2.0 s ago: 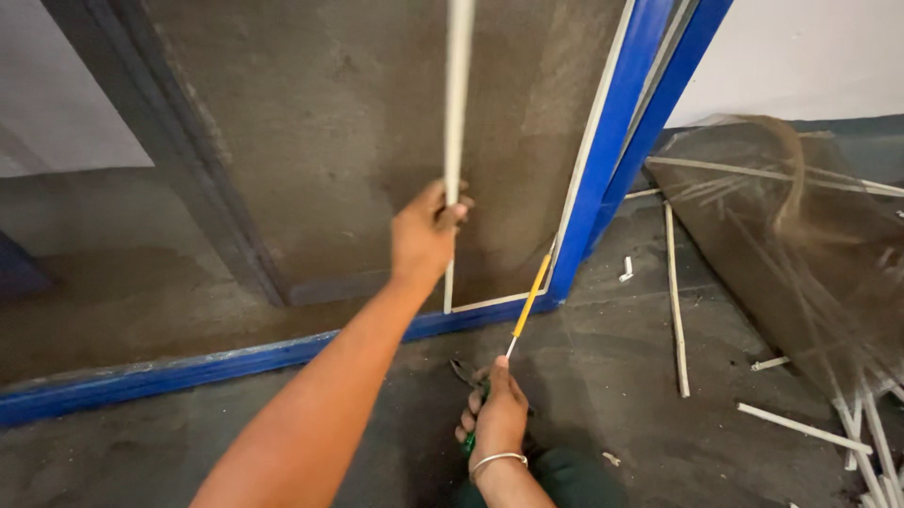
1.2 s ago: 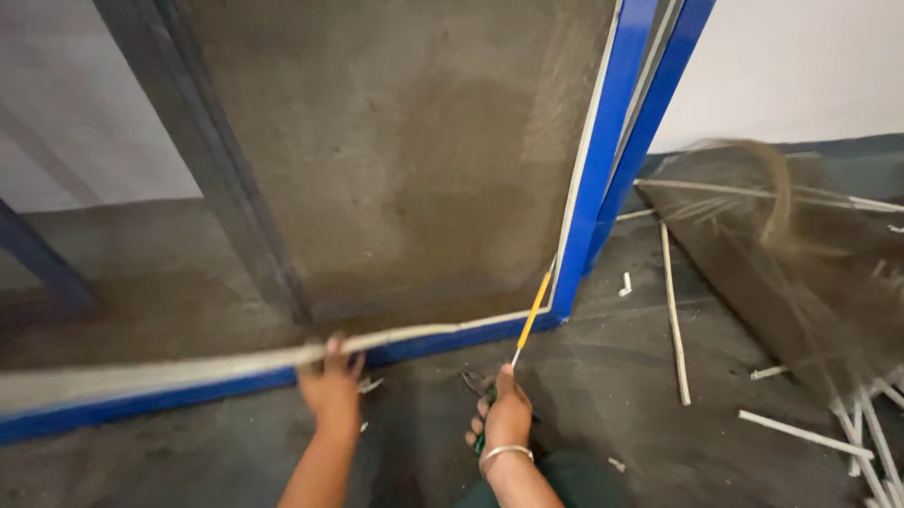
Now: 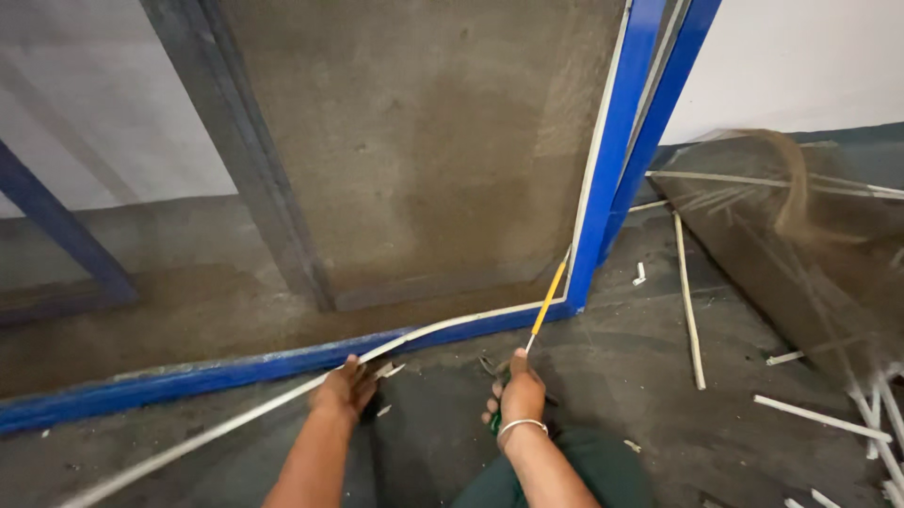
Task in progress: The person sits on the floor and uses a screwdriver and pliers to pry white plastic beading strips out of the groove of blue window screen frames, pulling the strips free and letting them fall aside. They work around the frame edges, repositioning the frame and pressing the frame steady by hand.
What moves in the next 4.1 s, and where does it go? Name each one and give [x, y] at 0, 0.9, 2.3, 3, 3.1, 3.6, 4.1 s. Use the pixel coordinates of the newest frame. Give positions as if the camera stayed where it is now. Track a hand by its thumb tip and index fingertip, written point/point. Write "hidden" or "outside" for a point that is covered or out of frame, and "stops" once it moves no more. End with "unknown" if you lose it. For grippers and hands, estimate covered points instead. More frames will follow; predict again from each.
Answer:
long white beading strip: [261, 409] [244, 315] [239, 348] [247, 265] [244, 227] [228, 374] [345, 401]
left hand: [349, 340]/[361, 353] [337, 309]/[346, 319] [328, 348]/[317, 328] [387, 294]/[356, 294] [393, 292]/[378, 289] [354, 353]/[329, 348] [359, 390]/[343, 425]

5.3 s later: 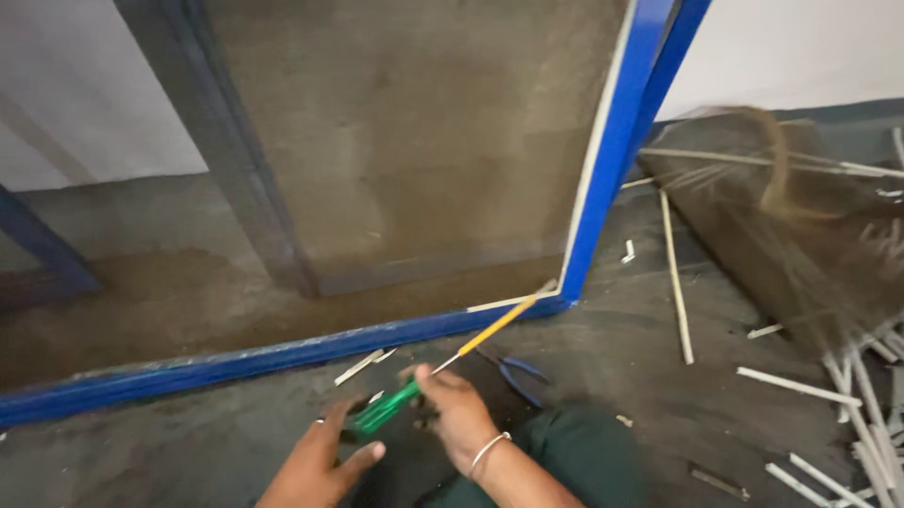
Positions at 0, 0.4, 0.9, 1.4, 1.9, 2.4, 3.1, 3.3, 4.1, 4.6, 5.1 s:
green-handled screwdriver with yellow shaft: [455, 357] [429, 368] [295, 385] [259, 357] [322, 286] [331, 283] [376, 272] [380, 283] [388, 262] [377, 283] [386, 277]
blue-handled pliers: [511, 371] [511, 371] [511, 371] [511, 371] [511, 371] [511, 371] [501, 378] [480, 354] [429, 226] [404, 205] [502, 273]
blue window screen frame: [311, 169] [311, 169] [297, 189] [190, 224] [197, 231] [201, 230] [136, 230] stops
left hand: [377, 449]/[363, 398] [353, 407]/[356, 399] [212, 370]/[222, 370] [159, 359]/[186, 350] [276, 237]/[289, 241] [299, 231]/[307, 234] [386, 244]/[375, 232] [399, 252]/[395, 244] [402, 247]/[395, 242] [395, 267]/[392, 261] [400, 274]/[395, 265]
right hand: [426, 370]/[408, 378] [433, 376]/[428, 373] [551, 300]/[582, 278] [447, 308]/[466, 274] [452, 310]/[477, 273] [452, 309]/[480, 272] [487, 377]/[502, 365] [484, 355]/[490, 354] [459, 228]/[453, 200] [463, 225]/[454, 195] [516, 306]/[525, 282]

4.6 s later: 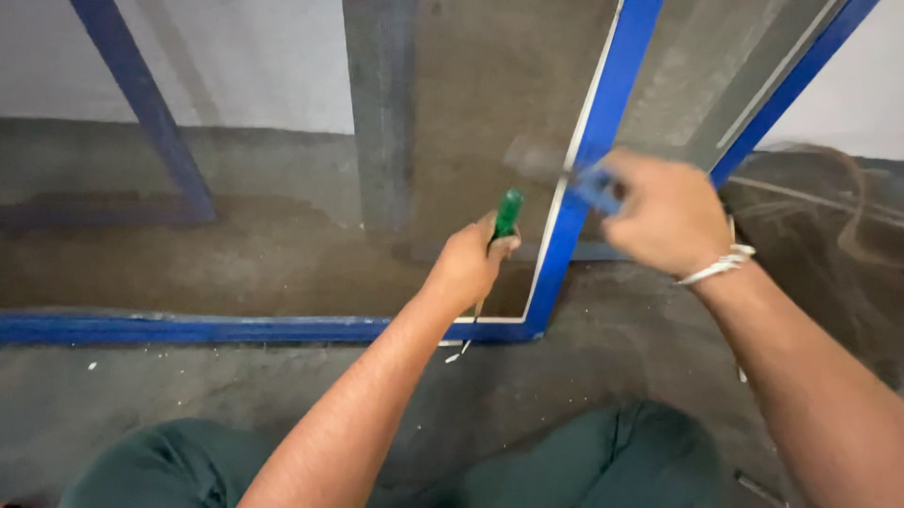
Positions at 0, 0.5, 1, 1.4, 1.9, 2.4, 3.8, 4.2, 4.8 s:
green-handled screwdriver with yellow shaft: [494, 251] [503, 248] [527, 238] [529, 244] [497, 270] [469, 263] [497, 355] [526, 400] [559, 326]
blue-handled pliers: [579, 179] [596, 264] [565, 199] [606, 328] hidden hidden [589, 353] stops
left hand: [516, 239]/[510, 234] [518, 246]/[512, 238] [539, 243]/[531, 228] [538, 254]/[530, 243] [491, 276]/[484, 255] [409, 350]/[397, 311] [397, 329]/[402, 295] [394, 327]/[400, 295] [390, 331]/[395, 294]
right hand: [600, 209]/[595, 182] [598, 297]/[607, 277] [602, 224]/[586, 194] [594, 342]/[615, 341] [499, 194]/[495, 202] [450, 195]/[460, 204] [517, 427]/[512, 415] [549, 467]/[532, 440] [609, 354]/[594, 335]

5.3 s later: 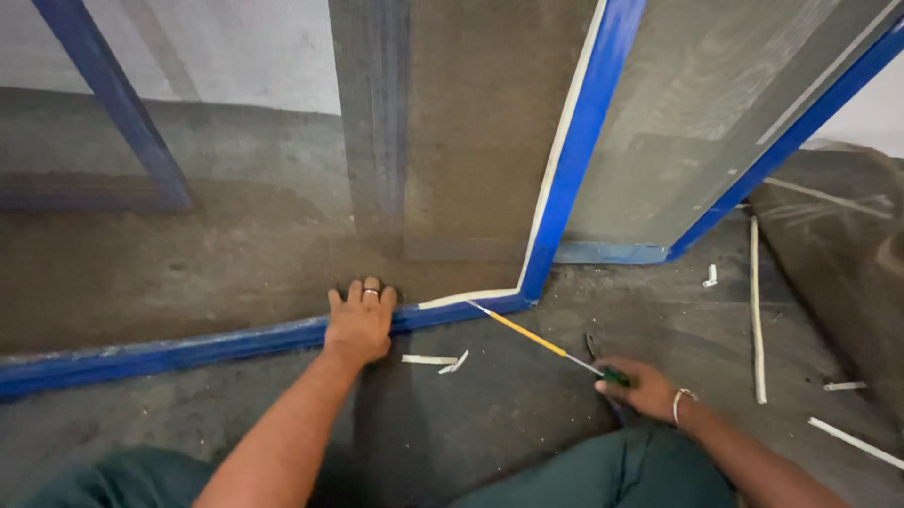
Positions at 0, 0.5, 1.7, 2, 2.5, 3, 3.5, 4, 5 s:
green-handled screwdriver with yellow shaft: [562, 353] [565, 326] [522, 321] [546, 348] [535, 385] stops
short white beading strip: [469, 296] [469, 296] [409, 271] [409, 267] [381, 289] [369, 313] [426, 289] [364, 324] [429, 297]
left hand: [381, 334]/[387, 291] [381, 337]/[386, 296] [380, 339]/[384, 297] [422, 305]/[394, 300] [389, 284]/[384, 307] [378, 308]/[376, 330] [452, 325]/[440, 324] [364, 311]/[371, 331] [430, 311]/[418, 295]
right hand: [597, 384]/[596, 368] [613, 350]/[615, 338] [548, 333]/[555, 329] [575, 353]/[574, 342] [535, 341]/[546, 325] [525, 311]/[547, 293] [523, 304]/[546, 301] stops

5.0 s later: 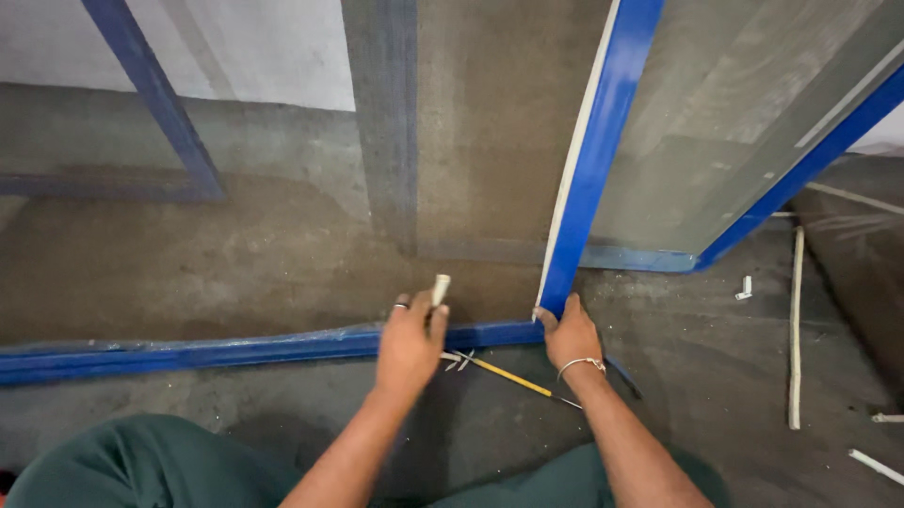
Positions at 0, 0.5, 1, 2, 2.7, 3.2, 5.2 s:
blue window screen frame: [304, 169] [304, 169] [304, 169] [304, 169] [164, 156] [188, 177] [327, 65]
short white beading strip: [438, 296] [481, 320] [378, 327] [484, 392] hidden hidden outside
left hand: [438, 310]/[427, 293] [497, 342]/[494, 309] [366, 312]/[380, 325] [506, 405]/[504, 387] [279, 296]/[278, 316] [231, 294]/[248, 315] outside
right hand: [538, 309]/[565, 307] [540, 309]/[567, 307] [541, 309]/[566, 307] [542, 307]/[570, 306] [524, 206]/[578, 160] outside [737, 81]/[774, 91]

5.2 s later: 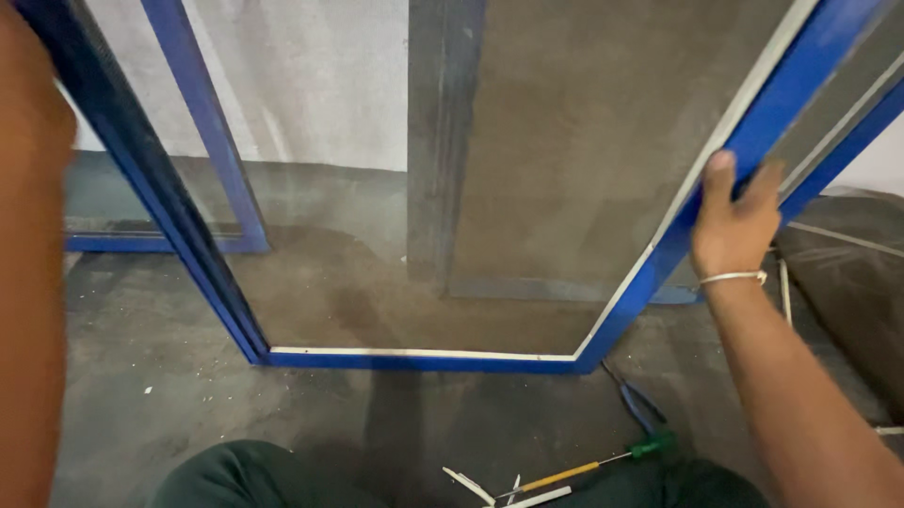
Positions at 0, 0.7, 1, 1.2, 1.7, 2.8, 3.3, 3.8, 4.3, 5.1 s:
green-handled screwdriver with yellow shaft: [593, 466] [593, 466] [567, 477] [538, 414] [543, 388] [359, 324] [358, 323] [411, 317] [429, 311] [509, 410]
blue-handled pliers: [633, 399] [633, 399] [633, 399] [633, 399] [633, 399] [633, 399] [633, 399] [597, 417] [521, 396] [525, 427]
blue window screen frame: [417, 155] [432, 205] stops
left hand: [93, 38]/outside [466, 468]/[458, 427] [478, 470]/[471, 427] [477, 440]/[468, 403] [501, 469]/[500, 435] [320, 285]/[329, 286] [337, 290]/[336, 282] [437, 321]/[436, 308] [458, 308]/[456, 295] [502, 409]/[501, 384]
right hand: [719, 159]/[745, 164] [616, 402]/[629, 391] [559, 477]/[554, 463] [532, 424]/[531, 410] [561, 371]/[556, 359] [590, 392]/[620, 364] [591, 391]/[629, 365] [607, 387]/[631, 393] [520, 413]/[568, 397] [544, 445]/[533, 405]

